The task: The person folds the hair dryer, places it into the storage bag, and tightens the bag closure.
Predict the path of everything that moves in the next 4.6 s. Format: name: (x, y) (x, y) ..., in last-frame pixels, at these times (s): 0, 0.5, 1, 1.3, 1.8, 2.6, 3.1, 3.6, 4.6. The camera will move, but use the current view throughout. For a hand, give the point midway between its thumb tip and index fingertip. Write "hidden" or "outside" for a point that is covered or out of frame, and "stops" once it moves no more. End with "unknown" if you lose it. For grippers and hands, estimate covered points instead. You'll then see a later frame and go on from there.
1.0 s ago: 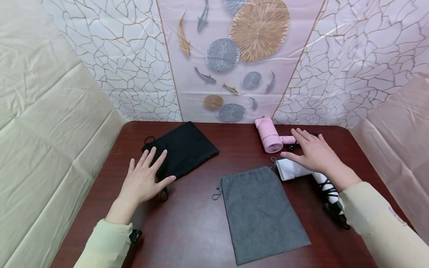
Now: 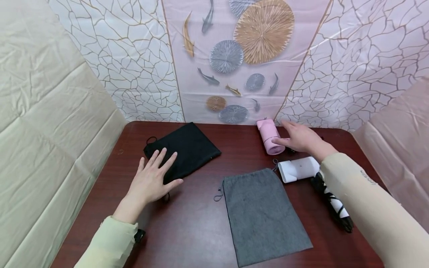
pink folding hair dryer: (272, 139) (272, 139) (272, 139) (272, 139) (272, 139) (271, 138) (269, 137) (261, 134) (225, 156)
right hand: (280, 130) (281, 135) (288, 141) (291, 142) (292, 142) (290, 141) (289, 139) (282, 137) (248, 156)

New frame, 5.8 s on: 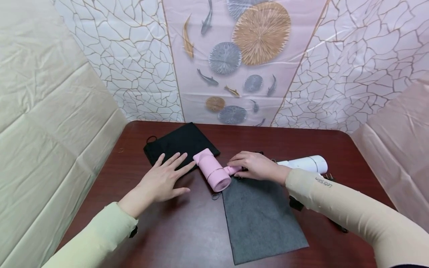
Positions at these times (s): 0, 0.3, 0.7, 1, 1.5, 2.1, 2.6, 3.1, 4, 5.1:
pink folding hair dryer: (214, 172) (217, 173) (217, 173) (217, 173) (219, 175) (222, 179) stops
left hand: (197, 175) (204, 174) (212, 171) (217, 170) (219, 171) (221, 175) (223, 178) stops
right hand: (236, 170) (240, 170) (252, 174) (258, 178) (265, 182) (265, 182) (263, 180) (258, 173) stops

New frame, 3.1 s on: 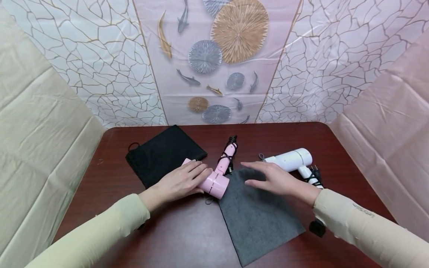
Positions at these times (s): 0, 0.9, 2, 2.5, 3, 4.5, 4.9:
pink folding hair dryer: (214, 182) (213, 181) (212, 182) (215, 176) (221, 173) (227, 178) (233, 181)
left hand: (212, 179) (211, 180) (210, 181) (212, 176) (218, 173) (224, 181) (229, 182)
right hand: (247, 172) (243, 169) (245, 170) (242, 161) (240, 140) (230, 132) (221, 138)

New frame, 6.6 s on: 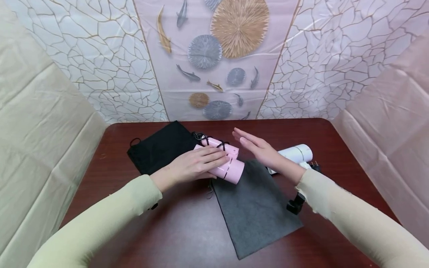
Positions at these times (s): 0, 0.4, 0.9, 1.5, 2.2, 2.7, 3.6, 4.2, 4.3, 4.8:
pink folding hair dryer: (227, 164) (232, 154) (235, 149) (235, 149) (228, 148) stops
left hand: (226, 168) (234, 158) (236, 152) (237, 152) (218, 152) (178, 154) (146, 167) stops
right hand: (242, 134) (255, 137) (255, 147) (257, 155) (253, 156) (250, 157) (250, 172) (256, 176) stops

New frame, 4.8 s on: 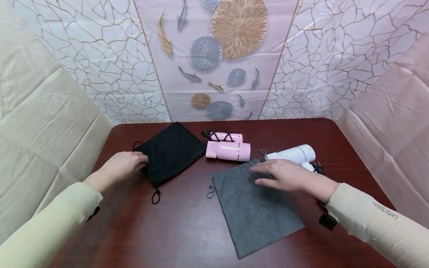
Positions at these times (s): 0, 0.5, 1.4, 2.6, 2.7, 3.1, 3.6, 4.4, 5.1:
black drawstring bag: (170, 152) (170, 153) (145, 154) (172, 160) (172, 160) (169, 160) (167, 160) stops
left hand: (151, 165) (155, 150) (137, 132) (180, 147) (180, 146) (179, 145) (179, 148) (179, 150) (179, 147)
right hand: (257, 175) (254, 171) (250, 171) (251, 167) (251, 164) (245, 154) (240, 155) (236, 155) (233, 152)

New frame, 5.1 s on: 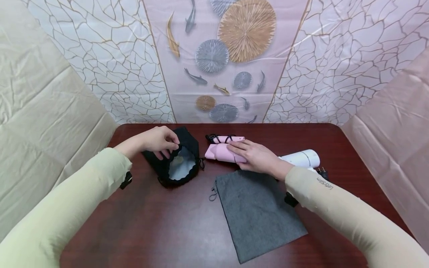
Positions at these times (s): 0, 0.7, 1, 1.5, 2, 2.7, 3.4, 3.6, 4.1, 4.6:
pink folding hair dryer: (225, 150) (228, 156) (221, 163) (207, 175) (203, 168) (199, 164) (198, 165) (196, 165) (197, 166) (199, 160)
left hand: (183, 148) (185, 146) (187, 145) (190, 146) (191, 151) (194, 150) (198, 148) (199, 147) (201, 148) (197, 149)
right hand: (237, 155) (243, 162) (237, 170) (222, 183) (216, 176) (210, 173) (205, 177) (203, 177) (203, 178) (204, 171)

